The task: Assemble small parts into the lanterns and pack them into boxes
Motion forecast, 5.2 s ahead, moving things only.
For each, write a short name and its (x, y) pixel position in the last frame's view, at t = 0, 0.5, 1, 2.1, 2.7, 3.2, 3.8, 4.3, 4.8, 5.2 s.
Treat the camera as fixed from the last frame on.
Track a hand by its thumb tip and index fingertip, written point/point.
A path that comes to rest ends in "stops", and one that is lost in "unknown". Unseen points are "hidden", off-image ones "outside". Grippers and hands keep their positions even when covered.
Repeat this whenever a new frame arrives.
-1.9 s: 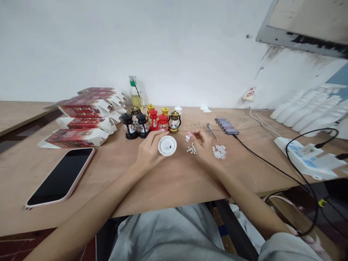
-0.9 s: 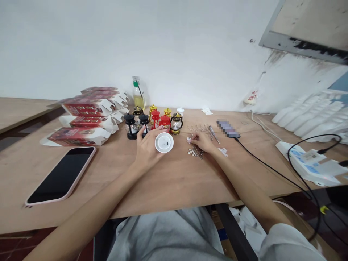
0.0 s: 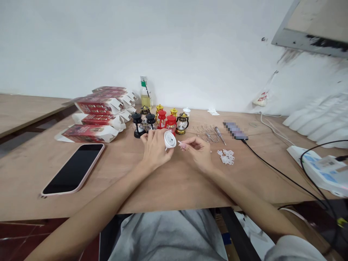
right hand: (181, 144)/(183, 145) (179, 144)/(180, 145) (178, 145)/(181, 149) (198, 130)/(200, 130) (225, 133)/(224, 137) unknown

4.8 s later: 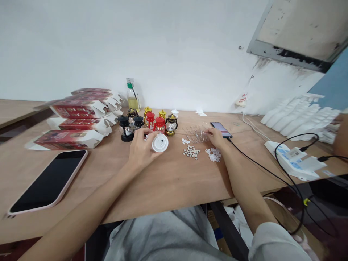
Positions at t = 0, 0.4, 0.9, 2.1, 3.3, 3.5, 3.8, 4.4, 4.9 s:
left hand: (161, 146)/(159, 134) (161, 146)/(159, 134) (161, 146)/(159, 133) (162, 146)/(160, 134) (156, 136)/(154, 129) (154, 139)/(155, 127) (153, 146)/(156, 132) (152, 147)/(157, 132) (155, 148)/(158, 132)
right hand: (205, 133)/(204, 134) (206, 132)/(204, 134) (209, 128)/(207, 129) (206, 129)/(205, 127) (187, 130)/(187, 143) (185, 132)/(188, 147) (187, 134)/(188, 148) (186, 137)/(188, 150) (186, 136)/(187, 142)

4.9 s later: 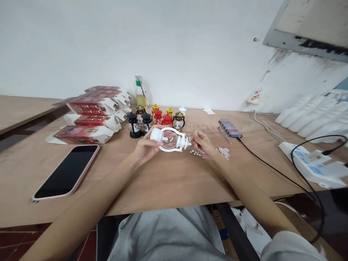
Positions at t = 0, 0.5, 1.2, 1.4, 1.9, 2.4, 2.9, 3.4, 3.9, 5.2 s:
white lantern: (170, 139) (171, 142) (170, 142) (170, 137) (178, 144) (168, 147) (166, 145) (173, 134) stops
red printed cardboard box: (82, 134) (82, 134) (82, 134) (82, 134) (82, 134) (82, 134) (82, 128) (83, 121) (139, 141) (139, 153)
left hand: (162, 146)/(165, 129) (163, 147)/(166, 131) (162, 148)/(165, 132) (167, 143)/(164, 130) (178, 154)/(172, 145) (172, 159)/(165, 145) unknown
right hand: (194, 134)/(194, 140) (190, 139)/(194, 143) (188, 137)/(190, 142) (192, 132)/(194, 133) (193, 134)/(195, 131) (174, 149)/(187, 126) (165, 152)/(177, 130) (178, 142)/(188, 127) (162, 165)/(163, 149) (172, 157)/(164, 162)

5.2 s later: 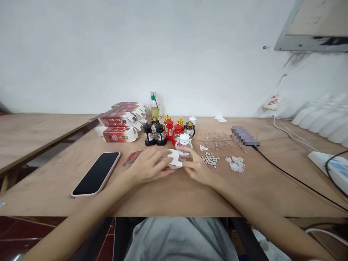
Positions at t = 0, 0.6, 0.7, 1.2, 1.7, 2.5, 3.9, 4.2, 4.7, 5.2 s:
red printed cardboard box: (154, 159) (160, 152) (161, 151) (157, 155) (159, 155) (158, 157) (160, 158) stops
left hand: (173, 170)/(173, 160) (178, 167)/(180, 147) (180, 168)/(182, 150) (178, 167)/(180, 153) (178, 165)/(176, 154) (176, 166)/(178, 157) (180, 169)/(180, 158) stops
right hand: (184, 165)/(175, 169) (186, 157)/(182, 158) (187, 156)/(184, 160) (183, 160)/(181, 154) (184, 158)/(184, 152) (183, 162)/(183, 158) (182, 164)/(183, 155) (182, 165)/(185, 160) stops

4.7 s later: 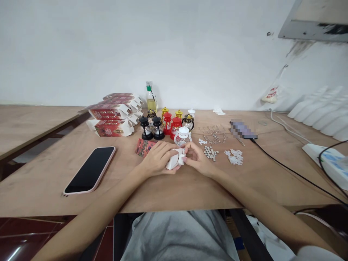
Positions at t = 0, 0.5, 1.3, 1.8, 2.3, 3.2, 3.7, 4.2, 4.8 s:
white lantern: (183, 136) (183, 136) (183, 136) (183, 136) (183, 136) (183, 134) (202, 120) (174, 128) (175, 131)
red printed cardboard box: (159, 154) (160, 153) (161, 154) (163, 154) (168, 153) (171, 150) (173, 151) (175, 153) (175, 150)
left hand: (180, 165)/(181, 154) (180, 165)/(180, 155) (180, 166)/(180, 155) (182, 167)/(179, 158) (182, 185)/(178, 175) (169, 155)/(169, 134) unknown
right hand: (181, 159)/(187, 155) (181, 158)/(186, 155) (180, 158)/(184, 154) (181, 160)/(183, 147) (189, 153)/(175, 143) (181, 143)/(179, 124) (195, 124)/(212, 104) (174, 124)/(181, 103) (172, 139)/(174, 117)

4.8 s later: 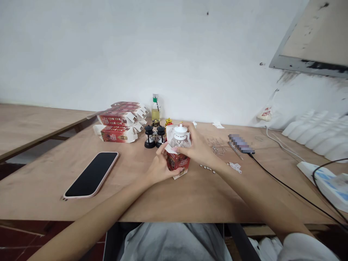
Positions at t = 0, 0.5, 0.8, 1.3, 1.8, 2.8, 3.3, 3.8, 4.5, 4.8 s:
red printed cardboard box: (178, 159) (179, 157) (181, 156) (180, 158) (178, 159) (181, 158) (177, 90) (167, 116) stops
red lantern: (182, 135) (182, 135) (182, 135) (182, 135) (182, 135) (182, 135) (182, 135) (182, 135) (173, 139) (177, 141)
left hand: (181, 169)/(169, 144) (182, 171)/(170, 141) (181, 170)/(179, 145) (180, 169)/(179, 145) (180, 170)/(175, 145) (183, 176)/(175, 148) (184, 176)/(183, 163) (184, 176)/(184, 163) (184, 175)/(184, 163) (184, 164)/(184, 159)
right hand: (176, 149)/(180, 128) (182, 153)/(177, 150) (188, 138)/(183, 132) (181, 142)/(183, 126) (186, 149)/(178, 141) (182, 166)/(176, 143) (178, 98)/(181, 79) (169, 119)/(168, 109) (174, 135)/(176, 130) (178, 144)/(180, 138)

